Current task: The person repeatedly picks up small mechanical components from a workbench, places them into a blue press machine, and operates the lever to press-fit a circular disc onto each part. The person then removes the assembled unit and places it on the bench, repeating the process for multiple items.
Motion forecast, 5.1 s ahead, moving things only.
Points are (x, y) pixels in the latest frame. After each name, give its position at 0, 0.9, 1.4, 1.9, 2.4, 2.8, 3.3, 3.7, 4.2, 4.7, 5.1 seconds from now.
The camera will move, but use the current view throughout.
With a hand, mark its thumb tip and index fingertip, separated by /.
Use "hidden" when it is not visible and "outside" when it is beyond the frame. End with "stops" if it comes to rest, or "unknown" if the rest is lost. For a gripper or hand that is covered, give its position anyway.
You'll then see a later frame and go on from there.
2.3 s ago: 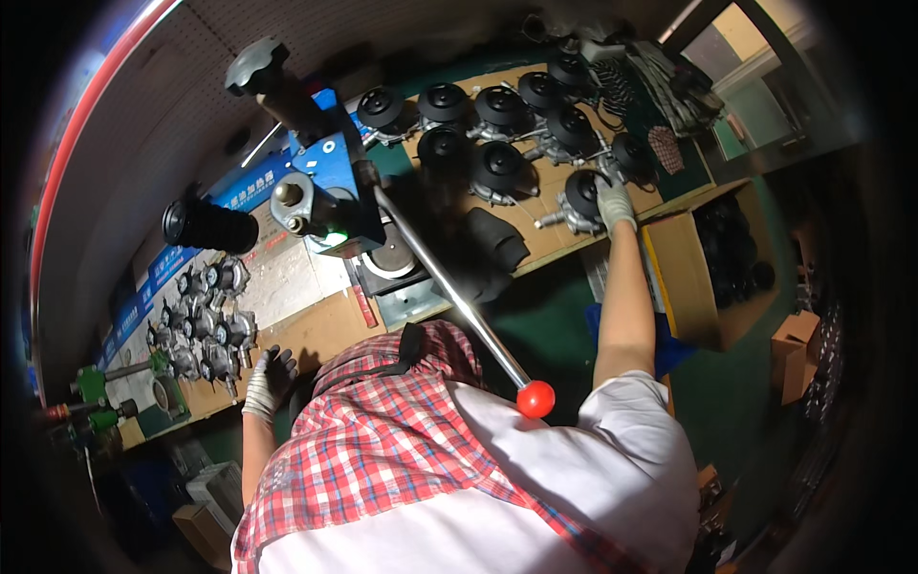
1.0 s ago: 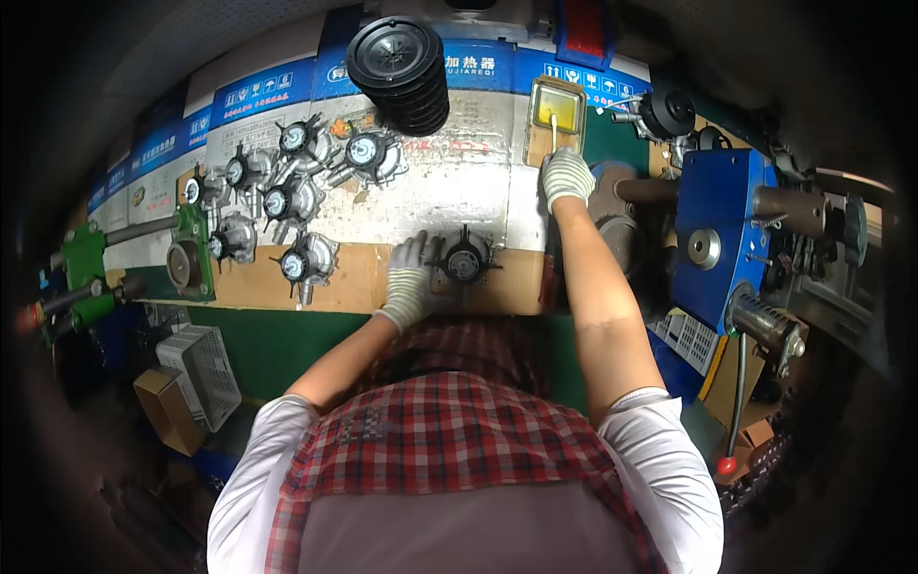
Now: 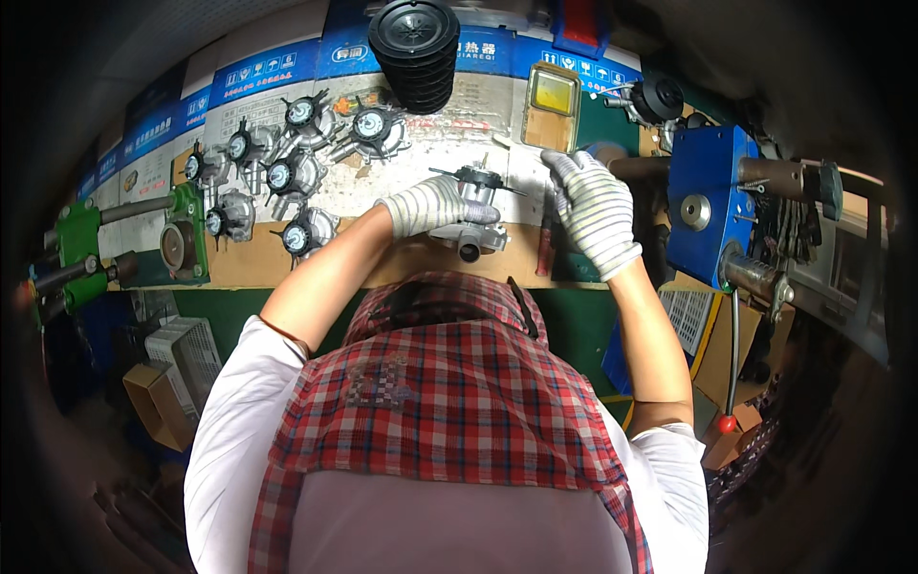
metal blower motor housing: (470, 215) (406, 222) (426, 192) (507, 250) (591, 246) (604, 240) (607, 222) (611, 237) stops
black impeller disc: (413, 29) (413, 29) (450, 66) (535, 237) (613, 211) (609, 212) (624, 198) (633, 206) (634, 209) (629, 207) (624, 209)
thin oil brush: (522, 148) hidden hidden (551, 134) stops
press lever with red knob: (734, 359) (734, 359) (734, 359) (734, 359) (734, 359) (734, 359) (734, 359) (720, 338) (683, 282) (670, 271) (665, 270)
left hand: (494, 218)/(484, 218) (422, 211)/(426, 190) (426, 170)/(418, 153) (519, 214)/(507, 185) (600, 246)/(583, 220) (624, 228)/(625, 202) (629, 235)/(629, 178) (628, 230)/(626, 177) (630, 235)/(627, 175) (625, 235)/(631, 181) (615, 236)/(622, 190)
right hand: (558, 183)/(548, 162) (512, 65)/(539, 48) (480, 72)/(491, 24) (584, 213)/(571, 191) (625, 214)/(628, 201) (625, 210)/(632, 198) (628, 199)/(648, 172) (714, 373)/(706, 357) (664, 312)/(663, 305) (655, 300)/(656, 301) (649, 302)/(651, 298)

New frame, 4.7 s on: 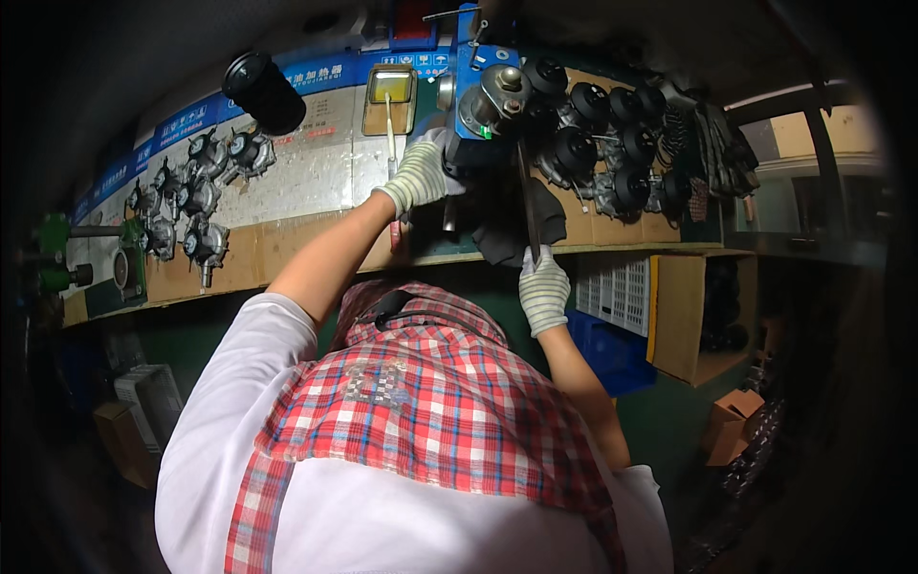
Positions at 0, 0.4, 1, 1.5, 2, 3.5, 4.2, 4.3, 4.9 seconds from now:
metal blower motor housing: (459, 194) (460, 196) (453, 200) (449, 193) (393, 219) (295, 163) (335, 124) (342, 121) (331, 191)
black impeller disc: (466, 158) (465, 165) (457, 177) (454, 160) (403, 189) (334, 214) (365, 180) (369, 182) (376, 237)
press lever with red knob: (529, 208) (526, 211) (508, 190) (555, 220) (580, 237) stops
left hand: (467, 186)/(460, 132) (460, 192)/(458, 147) (445, 202)/(442, 144) (437, 157)/(431, 142) (391, 176)/(383, 177) (292, 175)/(323, 142) (334, 148)/(330, 136) (331, 184)/(320, 140) (270, 113)/(313, 144)
right hand: (529, 250)/(537, 254) (525, 256)/(533, 254) (506, 224)/(519, 212) (595, 289)/(568, 263) (431, 187)/(440, 192) (329, 216)/(370, 146) (374, 126)/(370, 129) (381, 129)/(359, 132) (326, 175)/(309, 189)

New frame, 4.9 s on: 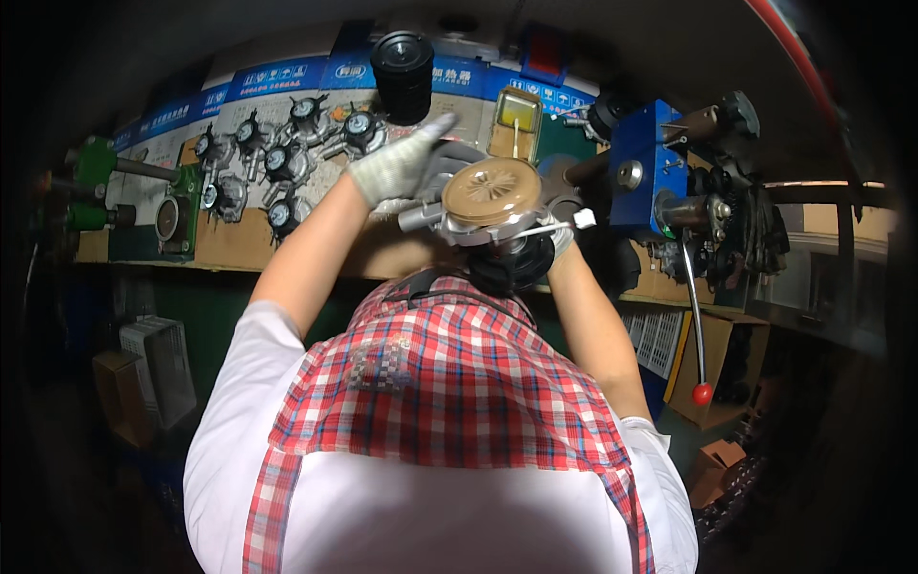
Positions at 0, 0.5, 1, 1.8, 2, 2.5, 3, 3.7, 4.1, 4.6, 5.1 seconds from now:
metal blower motor housing: (491, 215) (474, 225) (426, 215) (426, 218) (429, 203) (420, 166) (437, 185) (422, 180) stops
black impeller disc: (509, 264) (477, 274) hidden hidden hidden (429, 223) (456, 244) (437, 244) (437, 246) (438, 250) (436, 222)
left hand: (459, 119)/(482, 163) (465, 179)/(465, 206) (410, 185)/(407, 193) (410, 173)/(410, 184) (397, 157)/(408, 169) (435, 198)/(432, 158) (446, 208)/(460, 182) (430, 206)/(448, 180) (426, 209)/(447, 180) (426, 212)/(452, 179) (435, 218)/(426, 196)
right hand: (495, 200)/(463, 204) (481, 226)/(456, 224) (455, 179)/(457, 201) (455, 183)/(453, 213) (459, 170)/(458, 190) (483, 148)/(450, 176) (462, 269)/(516, 197) (533, 220)/(530, 209) (489, 243)/(512, 192) (510, 224)/(512, 202) (561, 281)/(566, 277)

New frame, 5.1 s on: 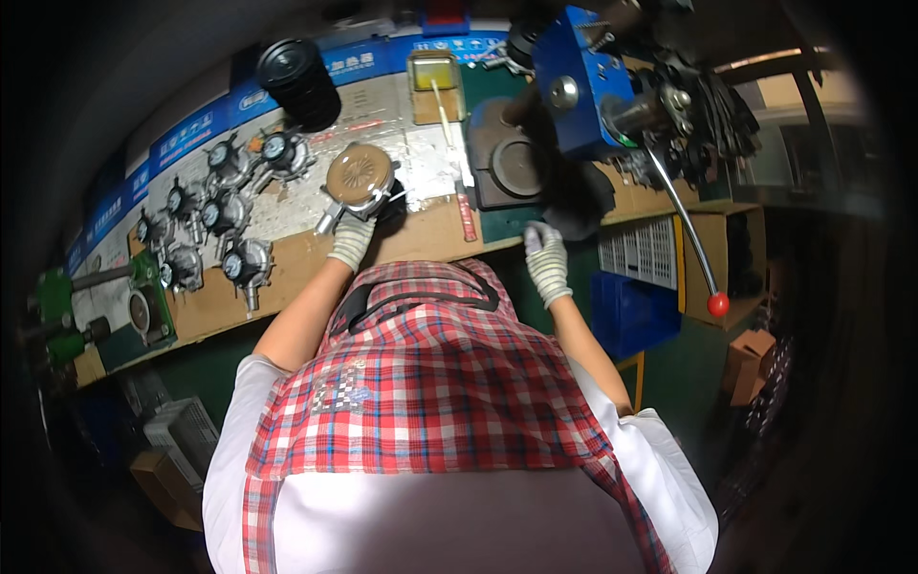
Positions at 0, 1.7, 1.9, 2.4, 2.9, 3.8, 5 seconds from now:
metal blower motor housing: (360, 181) hidden hidden hidden hidden (361, 224) (438, 176)
black impeller disc: (387, 212) hidden hidden hidden hidden hidden (478, 234)
dark cloth pad: (577, 201) (374, 226) (382, 223) (381, 230) (382, 229) (589, 228) (579, 198)
left hand: (385, 208)/(369, 190) (347, 203)/(346, 163) (345, 165)/(341, 170) (354, 184)/(359, 202) (354, 185)/(359, 201) (384, 267)/(345, 236) (467, 197)/(463, 187)
right hand: (534, 229)/(537, 224) (425, 205)/(440, 171) (418, 159)/(421, 182) (400, 177)/(401, 196) (402, 176)/(401, 196) (616, 191)/(603, 203) (524, 233)/(520, 176)

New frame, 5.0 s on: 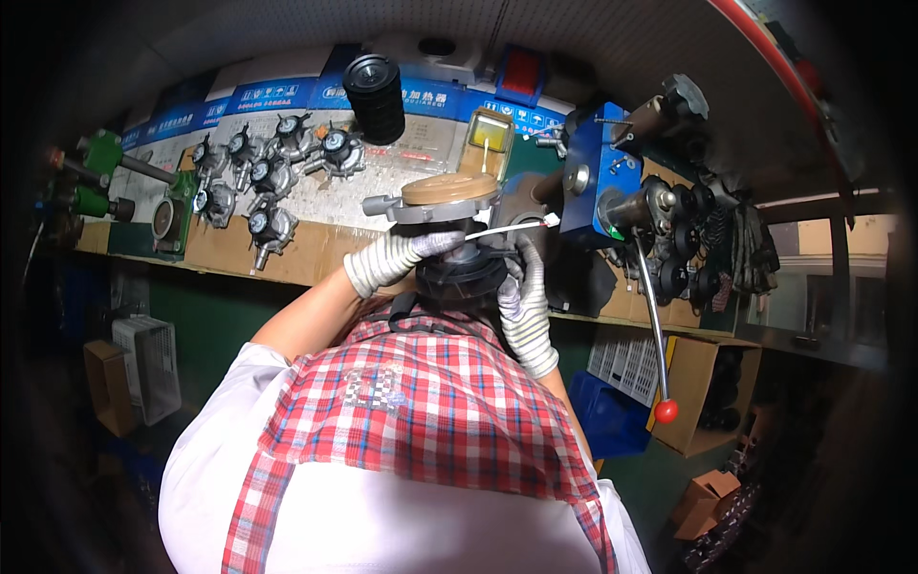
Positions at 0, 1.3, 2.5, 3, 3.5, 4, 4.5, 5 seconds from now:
metal blower motor housing: (446, 212) (675, 320) hidden hidden hidden hidden hidden hidden
metal blower motor housing: (270, 228) (270, 228) (340, 240) (396, 253) (402, 206) (393, 203) (347, 211) (339, 193)
black impeller disc: (462, 273) (689, 313) hidden hidden hidden hidden hidden hidden
thin oil brush: (485, 158) (485, 158) (485, 158) (495, 150) (441, 169) (440, 177) (492, 159) (487, 165)
left hand: (459, 235)/(462, 229) (344, 257)/(357, 258) (343, 238)/(325, 216) (389, 269)/(404, 226) (418, 201)/(411, 211) (409, 197)/(404, 207) (355, 202)/(365, 206) (345, 194)/(346, 180)
right hand: (500, 285)/(521, 239) (689, 307)/(693, 311) (464, 234)/(466, 229) (483, 163)/(499, 171) (463, 184)/(451, 162) (453, 179)/(450, 181) (493, 171)/(506, 175) (376, 88)/(365, 70)

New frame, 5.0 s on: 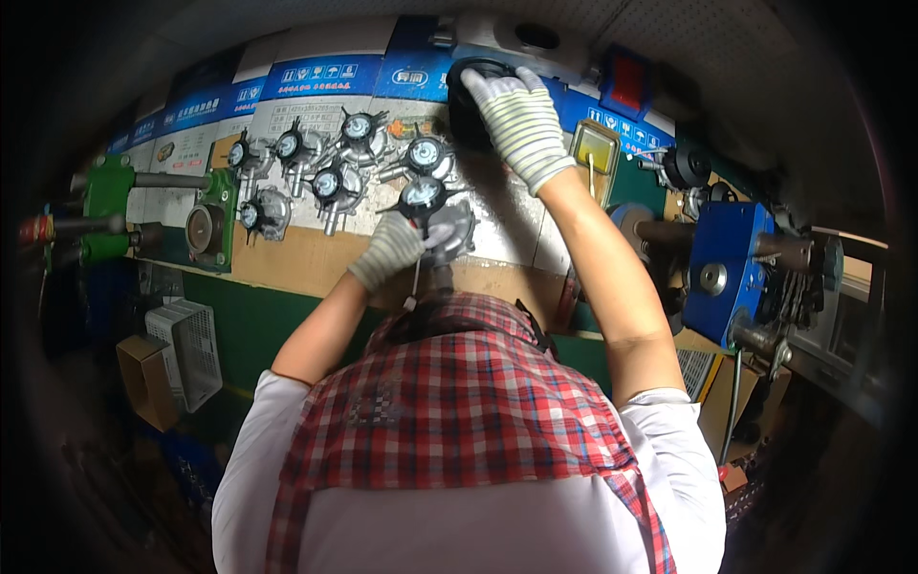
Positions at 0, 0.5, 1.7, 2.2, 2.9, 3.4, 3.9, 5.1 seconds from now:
metal blower motor housing: (435, 222) (525, 298) (635, 302) (651, 310) (649, 311) (648, 312) (647, 314) (658, 328)
black impeller disc: (485, 83) (533, 256) (627, 265) (657, 270) (654, 268) (652, 267) (640, 270) (611, 319)
press lever with red knob: (733, 409) (733, 409) (733, 409) (733, 409) (691, 337) (682, 325) (661, 295) (730, 400)
left hand: (445, 227)/(440, 205) (524, 246)/(521, 223) (629, 293)/(641, 258) (650, 295)/(657, 241) unknown
right hand: (489, 102)/(474, 77) (573, 232)/(561, 212) (638, 272)/(643, 255) (706, 315)/(701, 299) (673, 368)/(682, 356) (667, 353)/(667, 353) (647, 312)/(654, 309) (610, 343)/(637, 301)

